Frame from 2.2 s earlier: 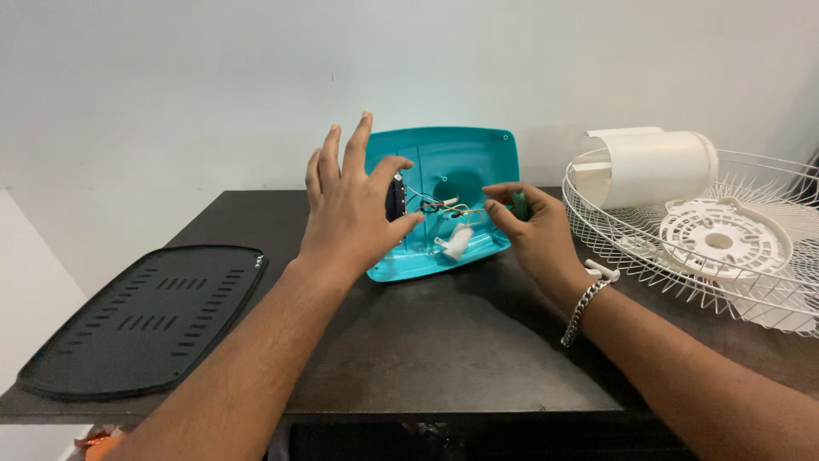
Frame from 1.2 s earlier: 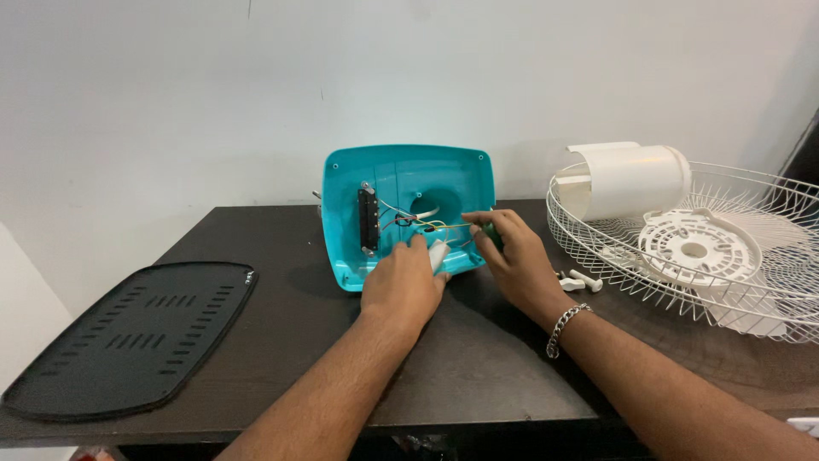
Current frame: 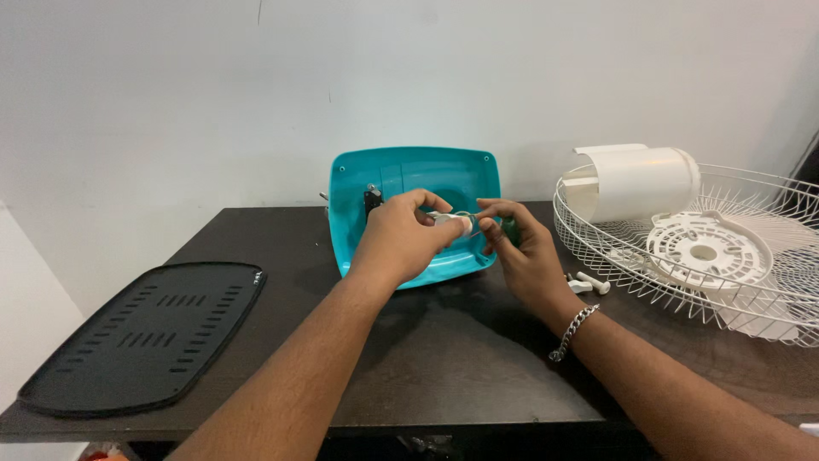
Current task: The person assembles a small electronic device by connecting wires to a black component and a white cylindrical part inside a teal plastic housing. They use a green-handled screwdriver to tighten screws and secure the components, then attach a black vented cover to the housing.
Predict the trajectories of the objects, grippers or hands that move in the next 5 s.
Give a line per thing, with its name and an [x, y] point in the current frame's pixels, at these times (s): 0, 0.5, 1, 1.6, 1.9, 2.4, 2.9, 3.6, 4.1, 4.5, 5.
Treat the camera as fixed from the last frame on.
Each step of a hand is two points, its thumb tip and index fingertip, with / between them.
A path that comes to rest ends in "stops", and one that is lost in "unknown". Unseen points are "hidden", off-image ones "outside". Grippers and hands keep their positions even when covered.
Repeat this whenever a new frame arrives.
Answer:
white cylindrical capacitor: [454, 224] [459, 210] [441, 218] [427, 219] [425, 215] [426, 214] [427, 216] [461, 239] [469, 236] [453, 241] [440, 225]
green-handled screwdriver: [507, 228] [508, 227] [504, 232] [488, 241] [474, 249] [475, 251] [485, 245] [499, 234] [506, 229] [502, 235] [497, 238]
left hand: [464, 220]/[445, 219] [467, 212]/[452, 195] [451, 227]/[437, 188] [416, 234]/[426, 192] [409, 225]/[419, 186] [411, 222]/[425, 178] [420, 219]/[425, 191] [475, 241]/[432, 224] [483, 250]/[462, 224] [456, 253]/[461, 237] [424, 232]/[431, 213]
right hand: [484, 224]/[479, 216] [485, 222]/[476, 220] [479, 222]/[470, 219] [463, 243]/[460, 237] [450, 254]/[451, 250] [451, 253]/[449, 246] [459, 246]/[462, 233] [476, 228]/[471, 228] [485, 221]/[476, 223] [479, 228]/[478, 230] [473, 234]/[474, 233]

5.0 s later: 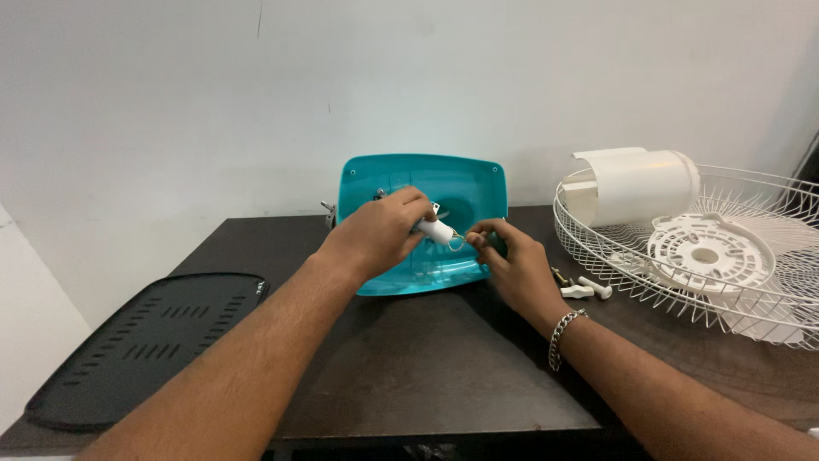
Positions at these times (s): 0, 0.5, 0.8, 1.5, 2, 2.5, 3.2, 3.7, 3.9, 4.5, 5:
teal plastic housing: [424, 223] [420, 223] [413, 223] [411, 223] [409, 224] [414, 224] [409, 222] stops
white cylindrical capacitor: [436, 230] [429, 232] [425, 223] [421, 232] [422, 230] [426, 228] [417, 221] stops
green-handled screwdriver: [494, 242] [490, 245] [475, 253] [474, 257] [469, 257] [473, 257] [472, 256] [473, 229] [466, 223] [460, 200] [449, 193]
left hand: [422, 238]/[428, 219] [416, 244]/[418, 221] [417, 235]/[416, 211] [410, 243]/[414, 224] [410, 232]/[411, 222] [411, 239]/[419, 229] [400, 224]/[415, 198] [407, 234]/[415, 198] [403, 229]/[412, 199] stops
right hand: [470, 239]/[472, 238] [465, 243]/[466, 245] [451, 256]/[451, 245] [450, 261]/[451, 255] [450, 262]/[452, 254] [449, 259]/[451, 253] [450, 260]/[451, 255] [450, 226]/[445, 214] [439, 225]/[435, 214] [432, 204]/[426, 206] [421, 196]/[416, 205]

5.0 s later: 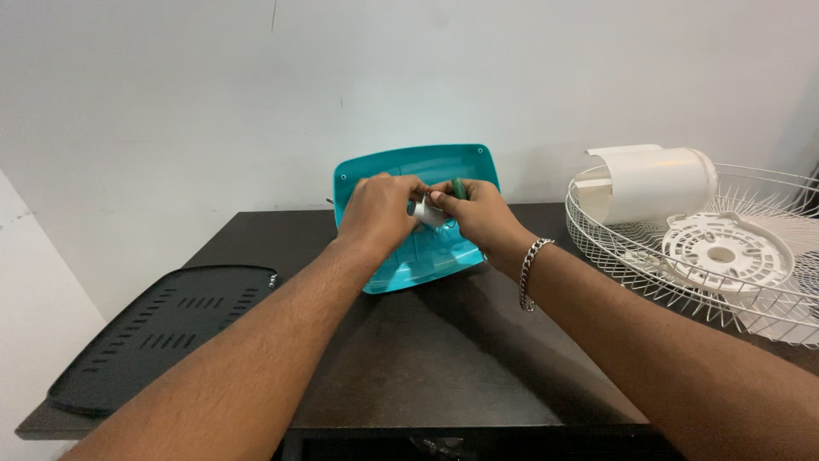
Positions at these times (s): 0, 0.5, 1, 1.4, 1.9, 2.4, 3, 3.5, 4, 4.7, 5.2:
green-handled screwdriver: [459, 190] [452, 186] [447, 189] [453, 193] [451, 190] [453, 192] [451, 202] [449, 205] [452, 206] [459, 201] [488, 196]
left hand: [413, 221]/[423, 192] [415, 222]/[420, 189] [409, 217]/[420, 189] [415, 225]/[414, 181] [413, 218]/[417, 180] [404, 207]/[423, 163] [393, 159]/[385, 163] [394, 161]/[392, 167] [389, 162]/[390, 168] [413, 171]/[396, 151] [436, 236]/[437, 203]
right hand: [431, 192]/[425, 201] [432, 192]/[432, 196] [430, 194]/[434, 192] [435, 196]/[433, 200] [433, 195]/[437, 196] [437, 193]/[435, 192] [442, 202]/[434, 194] [445, 208]/[439, 198] [452, 216]/[435, 197] [448, 204]/[440, 182] [470, 194]/[471, 188]

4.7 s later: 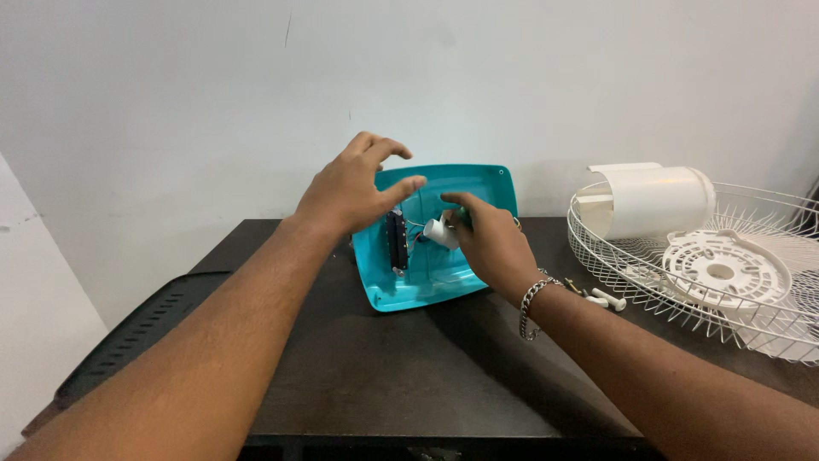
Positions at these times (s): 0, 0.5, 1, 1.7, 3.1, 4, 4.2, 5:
green-handled screwdriver: [465, 216] [493, 213] [513, 241] [484, 238] [485, 228] [479, 216] [479, 216] [470, 217]
left hand: [420, 187]/[404, 167] [441, 250]/[442, 219] [442, 240]/[438, 219] stops
right hand: [454, 220]/[446, 198] [475, 210]/[476, 204] [484, 232]/[491, 225] [462, 245]/[463, 231] [458, 236]/[462, 224] [457, 225]/[475, 219] [468, 213]/[483, 198] [465, 220]/[440, 181]

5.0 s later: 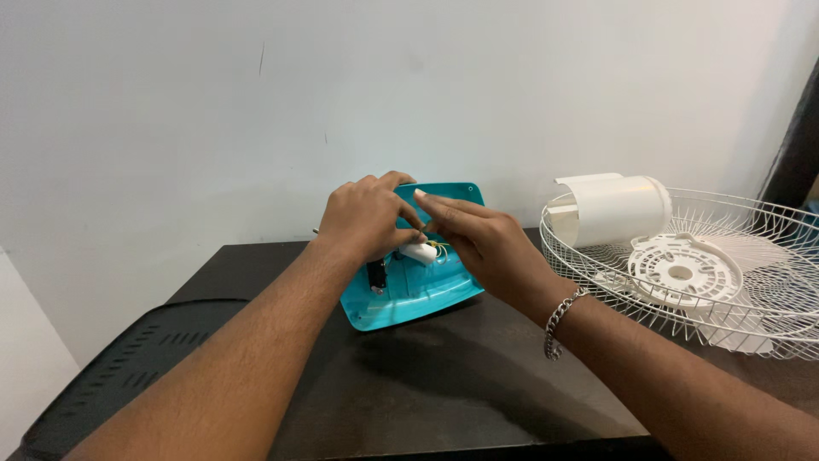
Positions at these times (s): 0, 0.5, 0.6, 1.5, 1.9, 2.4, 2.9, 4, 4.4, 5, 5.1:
green-handled screwdriver: [445, 228] [442, 234] [441, 234] [466, 233] [468, 230] [465, 227] [458, 231] [458, 219] [460, 218] [454, 219] [452, 218]
right hand: [441, 231]/[414, 194] [438, 241]/[420, 214] [437, 239]/[427, 211] [466, 244]/[473, 232] [460, 242]/[464, 221] [458, 242]/[453, 215] [450, 242]/[440, 206] [462, 223]/[453, 206] [469, 226]/[459, 193] [442, 235]/[447, 215] [440, 231]/[445, 210]

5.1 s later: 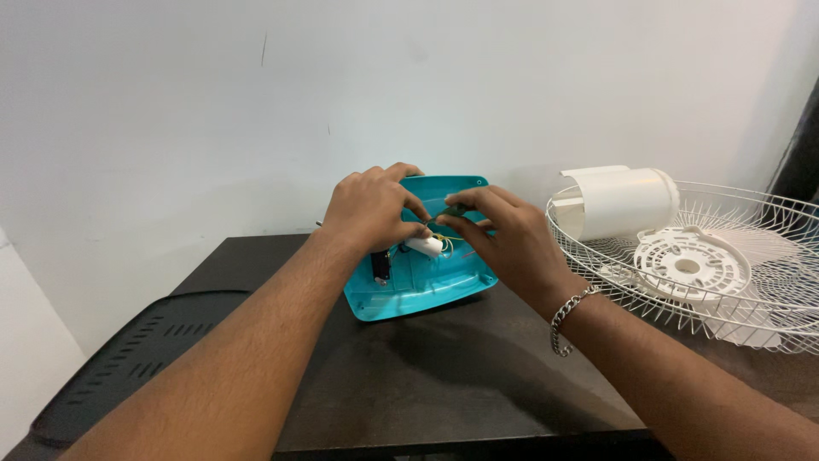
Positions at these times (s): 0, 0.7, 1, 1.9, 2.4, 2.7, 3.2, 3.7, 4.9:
green-handled screwdriver: [457, 210] [452, 210] [451, 216] [451, 228] [451, 228] [455, 232] [443, 224] [446, 229] [480, 216]
right hand: [445, 224]/[449, 203] [459, 213]/[450, 191] [464, 232]/[443, 193] [446, 232]/[455, 234] [456, 240]/[463, 245] [453, 237]/[463, 243] [449, 228]/[453, 247] [450, 233]/[468, 241] [469, 214]/[467, 216]

